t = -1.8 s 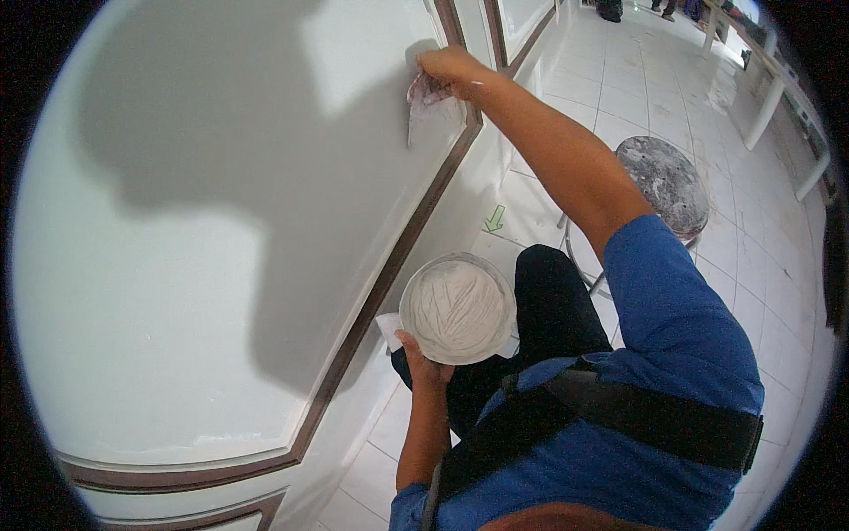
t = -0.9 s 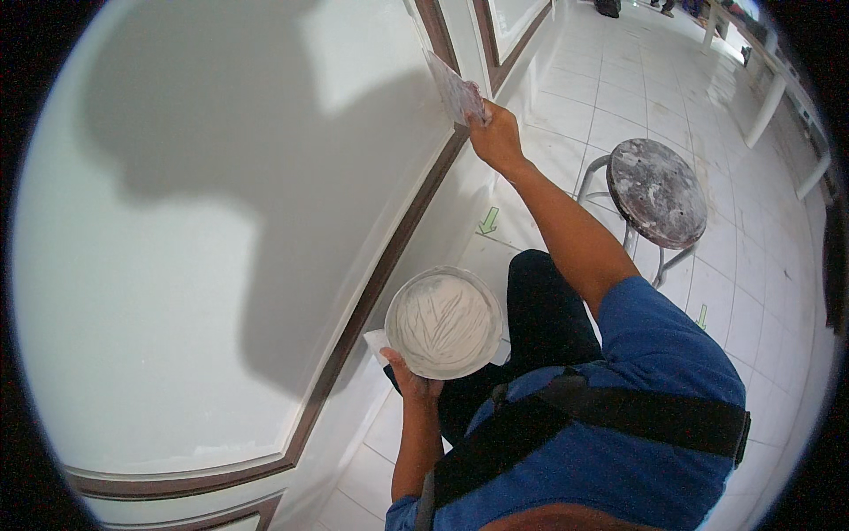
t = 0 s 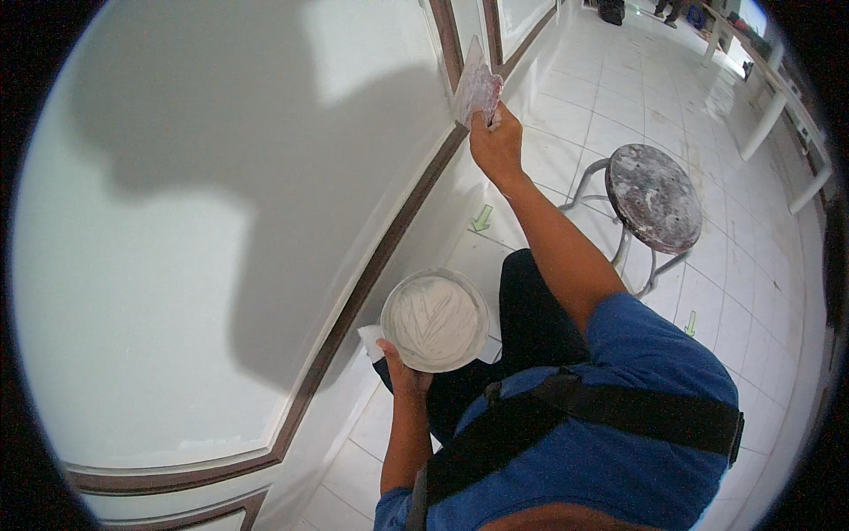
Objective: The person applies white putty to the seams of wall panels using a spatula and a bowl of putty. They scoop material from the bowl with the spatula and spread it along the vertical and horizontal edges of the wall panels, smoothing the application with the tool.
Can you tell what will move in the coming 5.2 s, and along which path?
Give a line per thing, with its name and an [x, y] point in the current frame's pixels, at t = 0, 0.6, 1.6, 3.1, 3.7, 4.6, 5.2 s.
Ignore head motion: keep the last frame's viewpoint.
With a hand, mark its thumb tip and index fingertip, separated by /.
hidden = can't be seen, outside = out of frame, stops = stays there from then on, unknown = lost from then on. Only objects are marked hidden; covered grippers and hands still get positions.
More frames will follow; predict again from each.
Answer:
putty-coated red spatula: [478, 88] [454, 84] [419, 137] [440, 100] outside [461, 167] [452, 151]
round bowl of white putty: [435, 321] [428, 331] [433, 314] [419, 334] [425, 329] [427, 332] [423, 337]
small white scraper: [370, 340] [365, 353] [366, 330] [358, 353] [362, 348] [366, 351] [364, 356]
left hand: [376, 340]/[409, 310] [368, 354]/[398, 322] [368, 332]/[405, 301] [358, 361]/[387, 323] [362, 356]/[392, 317] [365, 357]/[396, 322] [361, 363]/[392, 325]
right hand: [473, 109]/[472, 99] [448, 106]/[456, 85] [422, 155]/[425, 128] [441, 92]/[439, 98] outside [474, 163]/[462, 162] [460, 138]/[455, 143]

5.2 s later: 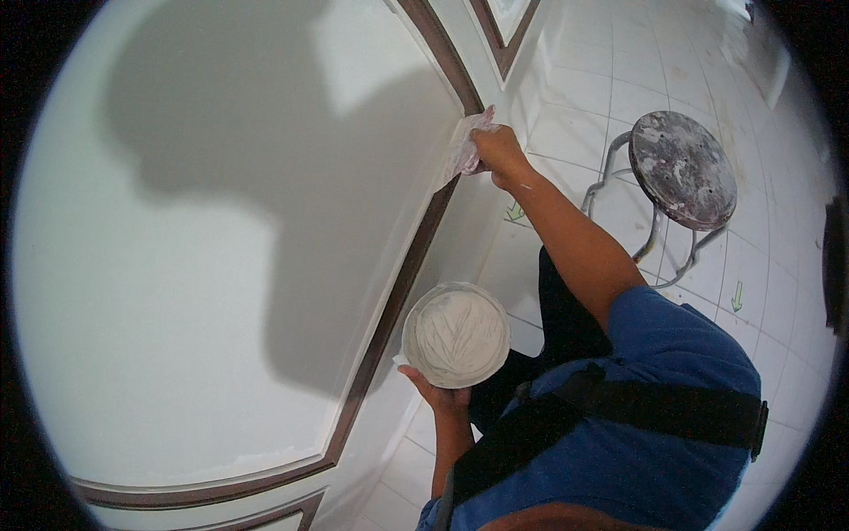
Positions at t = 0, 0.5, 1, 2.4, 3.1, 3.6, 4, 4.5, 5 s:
putty-coated red spatula: [463, 145] [466, 140] [459, 110] [463, 142] [445, 103] [472, 142] [464, 149] [461, 144] [460, 137]
right hand: [469, 131]/[465, 136] [466, 128]/[467, 131] [449, 101]/[451, 105] [473, 129]/[469, 131] [443, 95]/[448, 97] [484, 126]/[481, 128] [474, 133]/[469, 134] [470, 131]/[469, 132] [464, 119]/[464, 121]

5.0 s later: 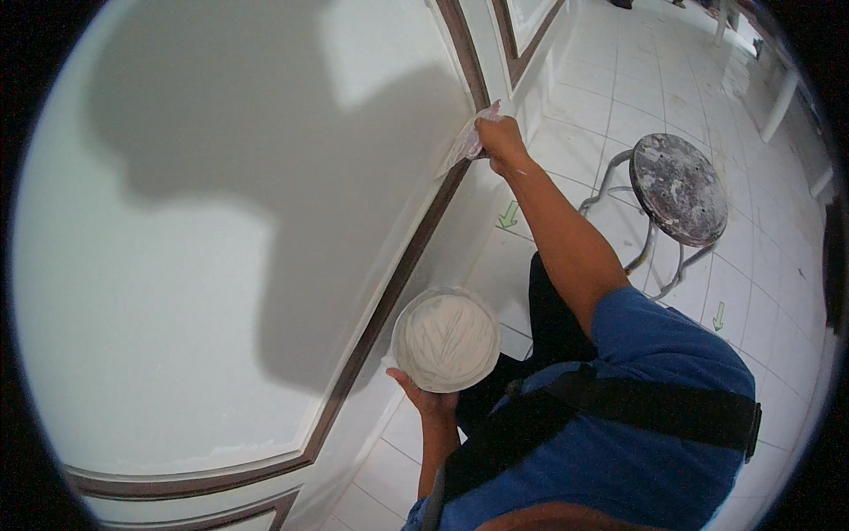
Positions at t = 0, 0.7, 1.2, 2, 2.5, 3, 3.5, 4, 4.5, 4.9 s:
putty-coated red spatula: [470, 138] [484, 107] [474, 149] [460, 126] [526, 85] [490, 97] [482, 96] [478, 95] [447, 156] [496, 99]
right hand: [476, 121]/[474, 124] [495, 95]/[491, 99] [484, 137]/[478, 138] [451, 93]/[457, 104] [537, 98]/[532, 88] [499, 119]/[496, 113] [489, 121]/[489, 118] [486, 114]/[486, 113] [460, 179]/[457, 178] [501, 122]/[500, 114]

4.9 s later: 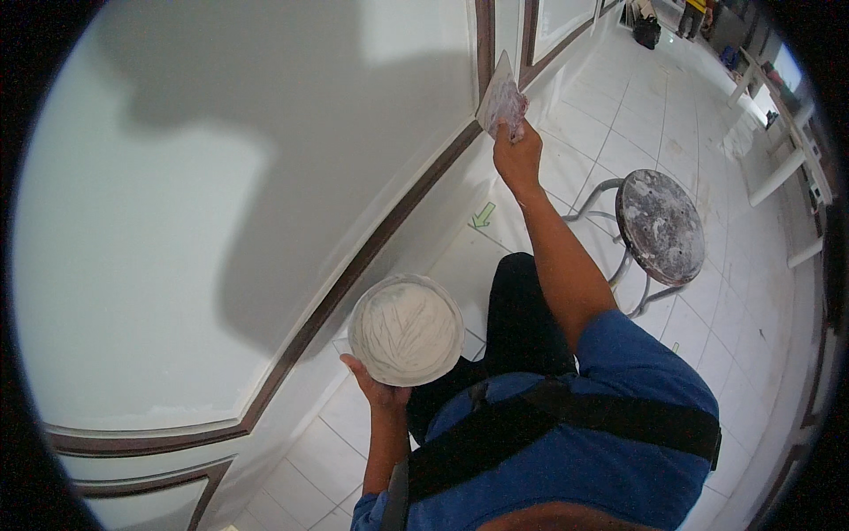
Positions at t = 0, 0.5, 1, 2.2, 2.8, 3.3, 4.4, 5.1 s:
putty-coated red spatula: [501, 100] [495, 95] [492, 95] [490, 114] [494, 96] [490, 98] [438, 134] [493, 123]
right hand: [502, 123]/[502, 115] [493, 113]/[494, 109] [488, 115]/[490, 111] [487, 143]/[489, 133] [490, 120]/[492, 112] [486, 121]/[489, 112] [436, 164]/[443, 134] [484, 144]/[483, 139]

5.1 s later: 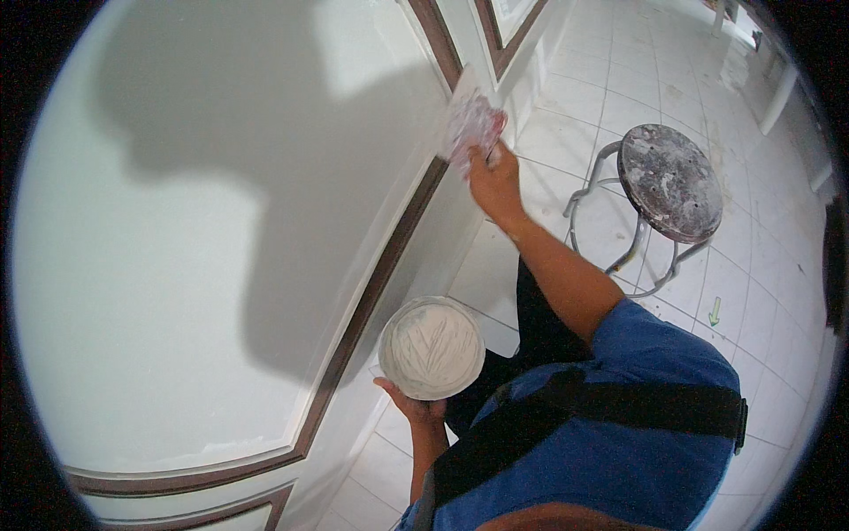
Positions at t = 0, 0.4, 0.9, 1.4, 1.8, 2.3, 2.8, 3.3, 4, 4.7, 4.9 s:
putty-coated red spatula: [471, 122] [468, 97] [464, 97] [456, 98] [446, 96] [373, 231] [457, 107] [470, 92] [517, 147] [555, 149] [557, 163]
round bowl of white putty: [431, 348] [431, 348] [428, 348] [425, 347] [425, 348] [433, 346] [435, 346] [431, 345] [430, 322] [443, 281] [446, 268]
small white scraper: [377, 370] [375, 371] [373, 372] [370, 373] [371, 373] [378, 367] [379, 368] [375, 370] [374, 347] [373, 316] [370, 306]
left hand: [372, 379]/[401, 341] [373, 379]/[401, 339] [370, 381]/[398, 342] [368, 382]/[395, 342] [368, 382]/[394, 342] [375, 374]/[404, 338] [377, 375]/[405, 338] [373, 378]/[402, 339] [373, 348]/[400, 310] [381, 305]/[409, 270] [385, 300]/[409, 259]
right hand: [468, 146]/[467, 140] [470, 127]/[476, 97] [467, 122]/[468, 112] [462, 124]/[463, 115] [444, 132]/[448, 107] [395, 262]/[389, 221] [459, 136]/[462, 123] [471, 122]/[474, 112] [534, 155]/[530, 146] [576, 156]/[573, 143] [573, 172]/[571, 156]

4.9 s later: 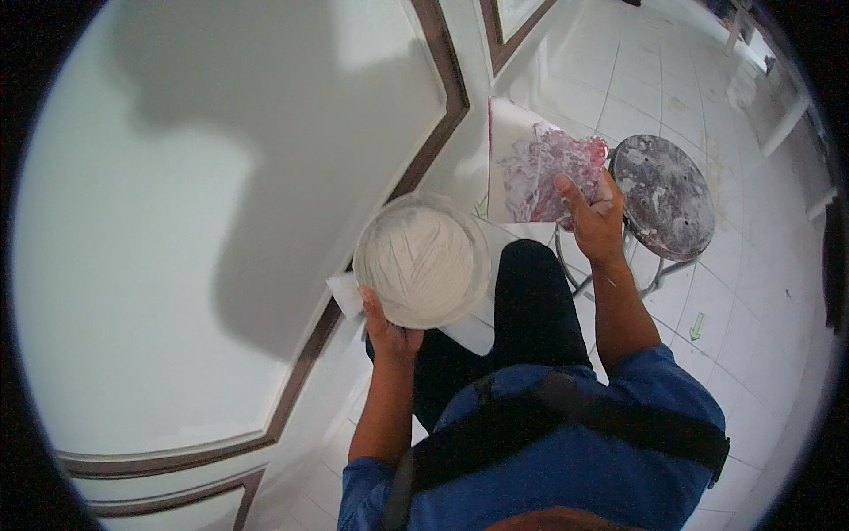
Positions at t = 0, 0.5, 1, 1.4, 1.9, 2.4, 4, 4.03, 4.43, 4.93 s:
putty-coated red spatula: [544, 166] [489, 230] [463, 226] [428, 239] [420, 249] [418, 277] [430, 274] [430, 278] [485, 142] [443, 110]
round bowl of white putty: [422, 260] [395, 261] [390, 258] [416, 262] [416, 272] [404, 269] [393, 263] [391, 264] [398, 287] [392, 286]
small white scraper: [345, 293] [320, 307] [321, 308] [338, 285] [339, 280] [331, 285] [321, 288] [319, 290] [325, 318] [325, 327]
left hand: [359, 289]/[387, 248] [339, 318]/[359, 261] [353, 318]/[360, 260] [369, 295]/[387, 255] [361, 289]/[388, 257] [357, 290]/[387, 260] [361, 286]/[369, 261] [358, 287]/[367, 262] [337, 319]/[362, 281] [335, 332]/[359, 286]
right hand: [559, 178]/[560, 160] [511, 240]/[498, 213] [486, 233]/[468, 204] [472, 251]/[434, 244] [471, 261]/[425, 263] [463, 288]/[426, 287] [469, 280]/[430, 281] [471, 280]/[432, 280] [506, 145]/[494, 133] [469, 107]/[457, 92]

